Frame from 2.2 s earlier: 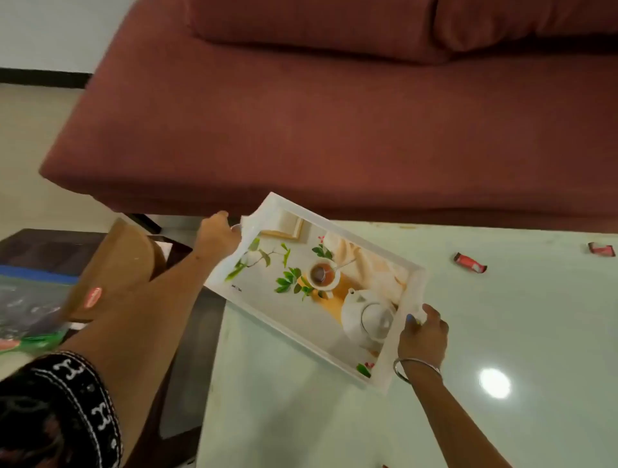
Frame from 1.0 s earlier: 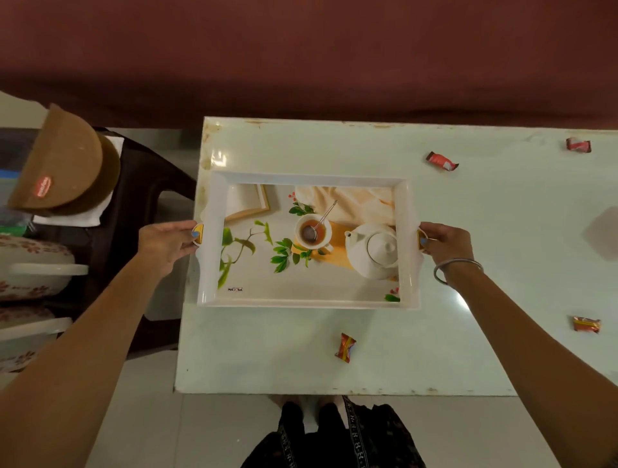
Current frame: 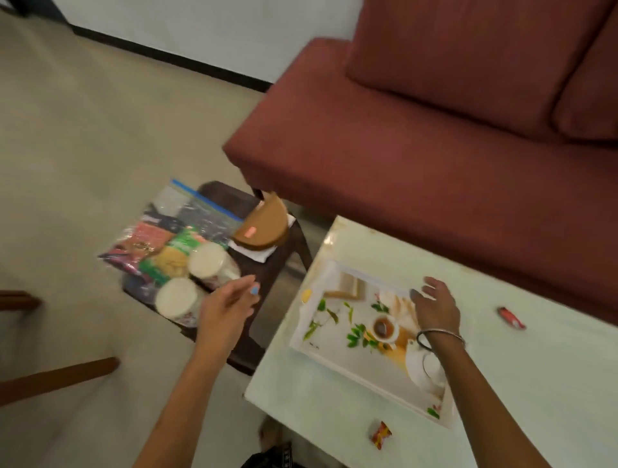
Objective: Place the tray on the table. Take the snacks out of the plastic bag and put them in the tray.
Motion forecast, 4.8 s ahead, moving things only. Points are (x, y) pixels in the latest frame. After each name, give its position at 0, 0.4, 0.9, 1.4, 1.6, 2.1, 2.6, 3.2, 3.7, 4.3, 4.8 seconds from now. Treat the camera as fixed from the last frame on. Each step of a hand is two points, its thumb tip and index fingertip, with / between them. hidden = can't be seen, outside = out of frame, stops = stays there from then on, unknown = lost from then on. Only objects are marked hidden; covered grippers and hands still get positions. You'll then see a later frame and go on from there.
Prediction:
clear zip bag with blue seal: (172, 243) (172, 243) (185, 255) (179, 230) (183, 191) (317, 108) (417, 300) (419, 294) (401, 319) (399, 326) (393, 332)
black and orange chips packet: (140, 243) (140, 243) (143, 239) (125, 217) (120, 175) hidden hidden hidden hidden hidden hidden
green soya sticks packet: (174, 258) (174, 258) (200, 270) (185, 248) (181, 219) (253, 274) (404, 391) (394, 366) (371, 387) (388, 405) (372, 402)
left hand: (255, 288)/(256, 277) (122, 268)/(118, 276) (121, 272)/(127, 287) (112, 262)/(113, 259) (112, 220)/(117, 220) (288, 72)/(293, 101) (453, 274)/(450, 276) (461, 317)/(471, 321) (440, 284)/(432, 309) (420, 290)/(420, 304) (410, 308)/(393, 306)
right hand: (413, 291)/(422, 281) (228, 214)/(234, 207) (203, 209)/(217, 201) (178, 185)/(188, 184) (170, 142)/(182, 148) (275, 104)/(271, 107) (464, 265)/(459, 307) (467, 307)/(454, 315) (456, 300)/(435, 318) (437, 299)/(435, 340) (436, 327)/(440, 328)

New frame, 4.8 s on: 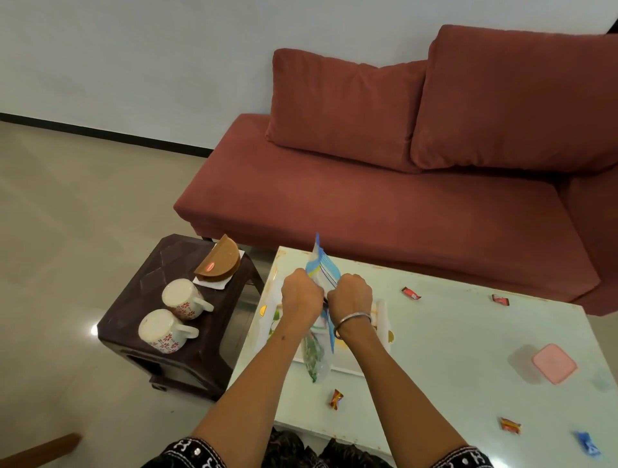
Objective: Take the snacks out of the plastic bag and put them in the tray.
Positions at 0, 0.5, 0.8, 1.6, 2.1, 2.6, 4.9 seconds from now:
clear zip bag with blue seal: (322, 309) (337, 294) (339, 302) (341, 339) (349, 319) (320, 303) (347, 353)
black and orange chips packet: hidden (334, 275) (339, 293) (330, 315) (335, 300) (388, 250) (388, 352)
green soya sticks packet: (313, 353) (324, 314) (317, 333) (315, 356) (309, 340) (304, 325) (330, 349)
left hand: (317, 278)/(309, 281) (282, 277)/(294, 278) (321, 277)/(328, 263) (314, 305)/(325, 292) (323, 295)/(325, 278) (287, 287)/(290, 270) (309, 327)/(318, 306)
right hand: (334, 287)/(338, 289) (402, 277)/(401, 278) (361, 280)/(364, 290) (334, 326)/(340, 324) (347, 288)/(344, 291) (435, 240)/(421, 231) (320, 359)/(318, 364)

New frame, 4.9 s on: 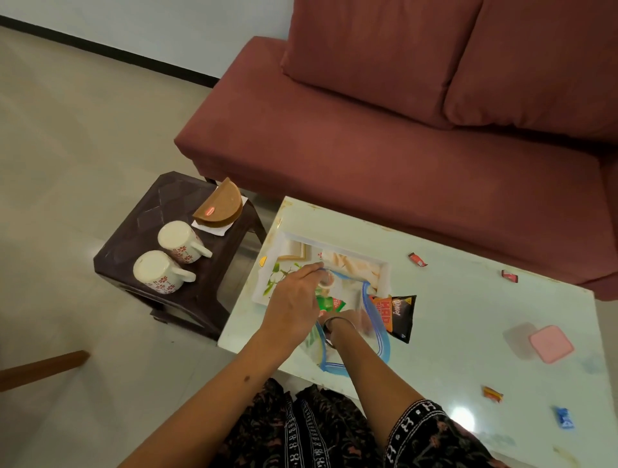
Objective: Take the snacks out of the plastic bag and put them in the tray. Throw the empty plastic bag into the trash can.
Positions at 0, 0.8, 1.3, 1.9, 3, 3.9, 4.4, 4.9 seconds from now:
clear zip bag with blue seal: (348, 320) (318, 276) (314, 269) (325, 283) (336, 267) (500, 463) outside outside
green soya sticks packet: (328, 309) (393, 249) (371, 267) (383, 277) (387, 280) stops
left hand: (310, 290)/(322, 268) (286, 265)/(289, 256) (268, 264)/(278, 245) (283, 273)/(294, 256) (354, 284)/(338, 261) outside outside outside
right hand: (317, 317)/(314, 322) (419, 240)/(413, 233) (392, 268)/(386, 260) (398, 279)/(407, 282) (344, 286)/(339, 271) outside/(506, 461) outside outside

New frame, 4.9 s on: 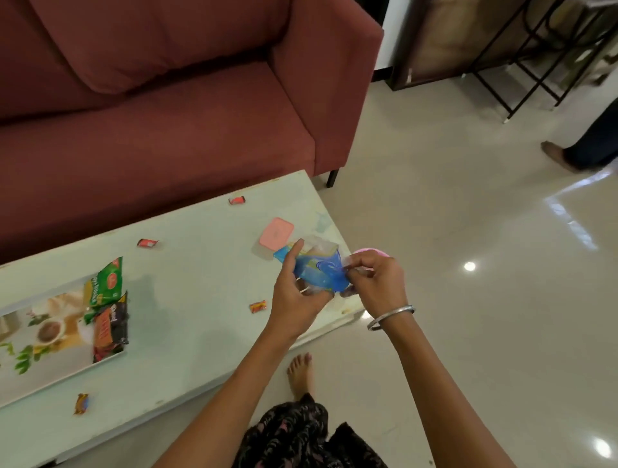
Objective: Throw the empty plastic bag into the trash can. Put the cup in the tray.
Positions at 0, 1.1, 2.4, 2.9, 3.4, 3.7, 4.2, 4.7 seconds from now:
clear zip bag with blue seal: (319, 268) (382, 250) (376, 277) (376, 277) (376, 277) hidden hidden hidden
left hand: (331, 292)/(302, 240) (377, 250)/(380, 240) (359, 236)/(351, 228) (280, 230)/(265, 227) (54, 395)/(35, 380) outside outside outside
right hand: (352, 274)/(341, 269) (392, 258)/(384, 251) (382, 233)/(380, 233) (333, 205)/(328, 203) (169, 288)/(159, 281) (37, 352)/(28, 343) outside outside

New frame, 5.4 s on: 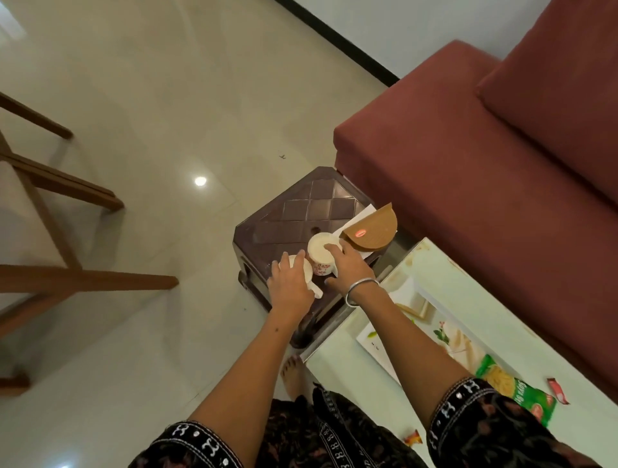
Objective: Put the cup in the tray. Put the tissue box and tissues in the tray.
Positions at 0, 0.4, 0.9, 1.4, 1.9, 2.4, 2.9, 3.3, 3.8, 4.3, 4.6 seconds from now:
white floral mug: (300, 273) (301, 275) (305, 279) (383, 333) (429, 380) (438, 380) (439, 382) stops
white floral mug: (323, 252) (320, 253) (325, 256) (417, 312) (459, 349) (458, 357) (453, 355) (464, 356) stops
left hand: (312, 292)/(299, 250) (304, 293)/(302, 252) (311, 298)/(306, 261) (397, 365)/(387, 321) (449, 411)/(440, 364) (453, 404)/(447, 366) (451, 407)/(446, 363) (453, 411)/(434, 356) (411, 389)/(397, 364) (384, 309)/(365, 281) (366, 258)/(361, 236)
right hand: (327, 280)/(327, 245) (316, 264)/(309, 237) (325, 273)/(319, 241) (428, 338)/(414, 293) (474, 373)/(457, 330) (471, 379)/(455, 339) (465, 379)/(449, 336) (471, 374)/(471, 338) (494, 364)/(484, 342) (441, 298)/(440, 283) (396, 250)/(404, 247)

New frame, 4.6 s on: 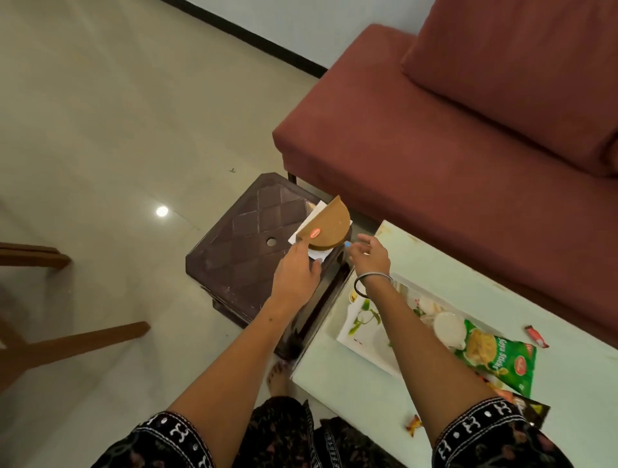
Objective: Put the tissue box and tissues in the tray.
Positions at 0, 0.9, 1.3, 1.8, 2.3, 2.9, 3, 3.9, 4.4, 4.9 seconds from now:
brown semicircular tissue holder: (325, 225) (319, 205) (351, 241) (386, 302) (384, 307) (379, 301) stops
white paper tissues: (311, 227) (311, 227) (311, 227) (311, 227) (311, 227) (311, 227) (311, 227) (325, 232) (368, 263) (393, 301)
left hand: (318, 259)/(309, 238) (307, 228)/(303, 206) (340, 256)/(339, 239) (376, 318)/(377, 309) (375, 326)/(375, 310) (320, 237)/(317, 231) (311, 229)/(307, 224) (311, 242)/(307, 239) (354, 266)/(357, 264) (379, 319)/(384, 313)
right hand: (348, 243)/(357, 238) (317, 212)/(317, 212) (355, 247)/(363, 248) (387, 314)/(388, 306) (382, 321)/(389, 311) (346, 249)/(351, 250) (334, 242)/(342, 243) (318, 244)/(331, 247) (366, 273)/(374, 275) (392, 333)/(396, 316)

